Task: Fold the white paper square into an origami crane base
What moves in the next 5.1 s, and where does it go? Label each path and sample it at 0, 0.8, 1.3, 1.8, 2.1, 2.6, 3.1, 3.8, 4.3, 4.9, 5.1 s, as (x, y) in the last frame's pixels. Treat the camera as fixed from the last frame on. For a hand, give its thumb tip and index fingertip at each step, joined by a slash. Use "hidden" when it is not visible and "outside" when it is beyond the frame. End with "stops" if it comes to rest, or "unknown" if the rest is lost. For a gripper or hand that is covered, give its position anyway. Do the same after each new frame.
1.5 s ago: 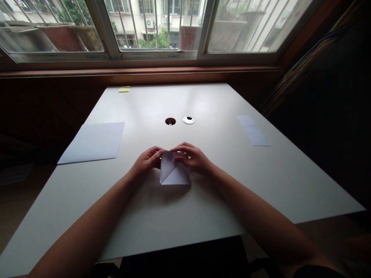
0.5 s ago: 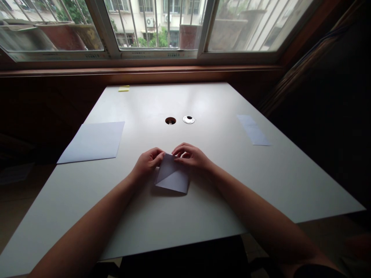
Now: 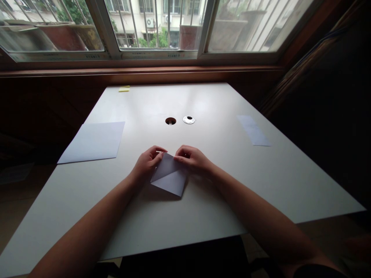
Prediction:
folded white paper square: (170, 175) (175, 175) (174, 168) (179, 169) (179, 171) (178, 166) (181, 167) (175, 151) (172, 144) (169, 151) (168, 152)
left hand: (164, 154)/(166, 154) (168, 158)/(167, 157) (165, 153)/(163, 152) (167, 156)/(166, 156) (170, 159)/(169, 158) (168, 156)/(164, 158) (170, 160)/(166, 163) (162, 150)/(159, 153) (158, 146)/(155, 149) (163, 152)/(164, 150) (164, 152)/(165, 151)
right hand: (175, 158)/(177, 160) (176, 158)/(178, 159) (178, 154)/(179, 153) (180, 152)/(182, 150) (179, 153)/(180, 149) (179, 152)/(181, 154) (179, 154)/(183, 155) (183, 150)/(184, 145) (176, 156)/(174, 157) (176, 163)/(176, 161) (177, 165)/(175, 163)

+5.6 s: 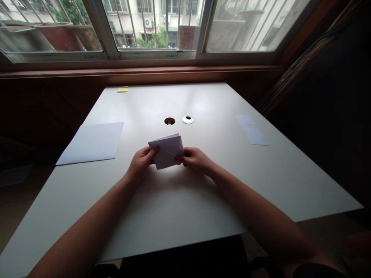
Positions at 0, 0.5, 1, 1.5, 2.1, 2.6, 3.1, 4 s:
folded white paper square: (167, 151) (166, 154) (169, 166) (166, 168) (164, 164) (163, 153) (177, 153) (164, 140)
left hand: (158, 148)/(161, 149) (156, 146)/(158, 147) (161, 152)/(164, 156) (159, 150)/(159, 160) (153, 146)/(154, 154) (151, 143)/(153, 142) (169, 162)/(173, 154) (167, 156)/(164, 143)
right hand: (177, 160)/(176, 160) (176, 162)/(175, 161) (177, 155)/(178, 154) (174, 157)/(176, 157) (179, 151)/(181, 153) (173, 159)/(174, 158) (188, 141)/(186, 138) (179, 152)/(178, 139)

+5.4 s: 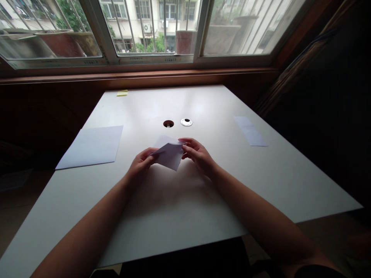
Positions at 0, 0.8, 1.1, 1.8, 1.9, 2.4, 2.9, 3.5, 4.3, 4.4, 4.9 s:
folded white paper square: (169, 153) (165, 151) (167, 153) (168, 153) (167, 153) (164, 153) (165, 160) (171, 157) (169, 161) stops
left hand: (157, 155)/(161, 152) (152, 151)/(153, 149) (152, 156)/(153, 157) (157, 154)/(154, 142) (158, 155)/(154, 142) (152, 149)/(152, 144) (155, 152)/(158, 149) (163, 165)/(168, 161) (160, 161)/(162, 152) stops
right hand: (184, 148)/(180, 141) (183, 149)/(176, 143) (185, 146)/(179, 140) (181, 149)/(181, 144) (181, 148)/(181, 144) (182, 148)/(178, 142) (175, 166)/(171, 167) (178, 164)/(173, 165) (176, 170)/(170, 164) (176, 171)/(169, 164) (175, 178)/(168, 164)

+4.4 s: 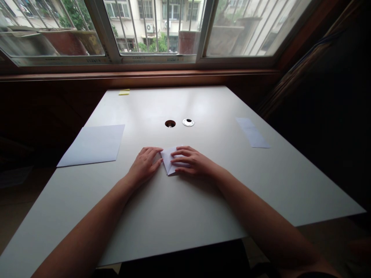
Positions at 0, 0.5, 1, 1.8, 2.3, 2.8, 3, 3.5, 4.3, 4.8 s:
folded white paper square: (172, 161) (173, 162) (173, 162) (172, 165) (173, 166) (173, 169) (174, 170) (170, 177) (174, 165) (175, 164)
left hand: (162, 159)/(164, 152) (162, 160)/(164, 154) (162, 160)/(164, 153) (162, 158)/(160, 144) (163, 156)/(163, 151) (162, 153)/(164, 153) (162, 154)/(165, 153) (163, 159)/(167, 157) (163, 163)/(164, 146) (164, 162)/(164, 147)
right hand: (178, 171)/(172, 164) (177, 178)/(171, 164) (176, 178)/(170, 163) (177, 166)/(171, 153) (177, 167)/(171, 149) (177, 166)/(173, 154) (177, 165)/(175, 156) (177, 167)/(177, 167) (181, 157)/(183, 160) (181, 156)/(183, 159)

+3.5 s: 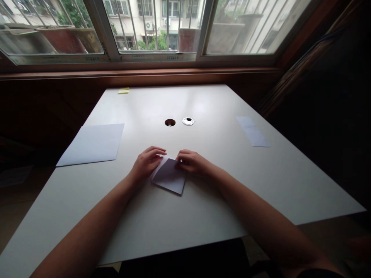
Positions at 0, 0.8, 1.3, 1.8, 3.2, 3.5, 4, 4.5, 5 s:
folded white paper square: (170, 176) (175, 165) (175, 163) (176, 151) (171, 152) (175, 159) (175, 154) stops
left hand: (163, 158)/(167, 156) (163, 162)/(164, 145) (165, 161)/(165, 146) (165, 158)/(159, 142) (166, 160)/(168, 157) (168, 161)/(165, 145) (167, 159)/(155, 152) (164, 155)/(166, 153) (168, 158)/(163, 160)
right hand: (177, 166)/(177, 166) (181, 156)/(183, 159) (182, 155)/(183, 158) (189, 143)/(188, 145) (181, 155)/(184, 151) (183, 149)/(186, 155) (184, 147)/(189, 152) (181, 153)/(185, 156) (183, 150)/(185, 154)

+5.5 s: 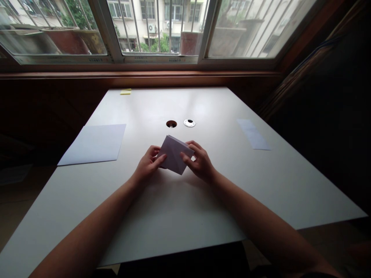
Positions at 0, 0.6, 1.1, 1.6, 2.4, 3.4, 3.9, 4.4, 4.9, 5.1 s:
folded white paper square: (174, 154) (174, 161) (175, 165) (172, 166) (175, 165) (174, 164) (164, 153) (168, 159) (173, 161) (173, 162)
left hand: (166, 156)/(162, 153) (166, 159)/(167, 143) (166, 159)/(168, 145) (164, 157)/(166, 145) (168, 158)/(161, 151) (168, 158)/(162, 143) (157, 150)/(150, 139) (163, 156)/(162, 147) (168, 166)/(175, 163) (168, 167)/(176, 162)
right hand: (183, 155)/(185, 157) (183, 155)/(177, 142) (181, 156)/(174, 144) (180, 157)/(174, 146) (184, 151)/(182, 142) (185, 150)/(184, 143) (187, 150)/(182, 142) (181, 162)/(176, 164) (181, 166)/(178, 166) (182, 165)/(178, 165)

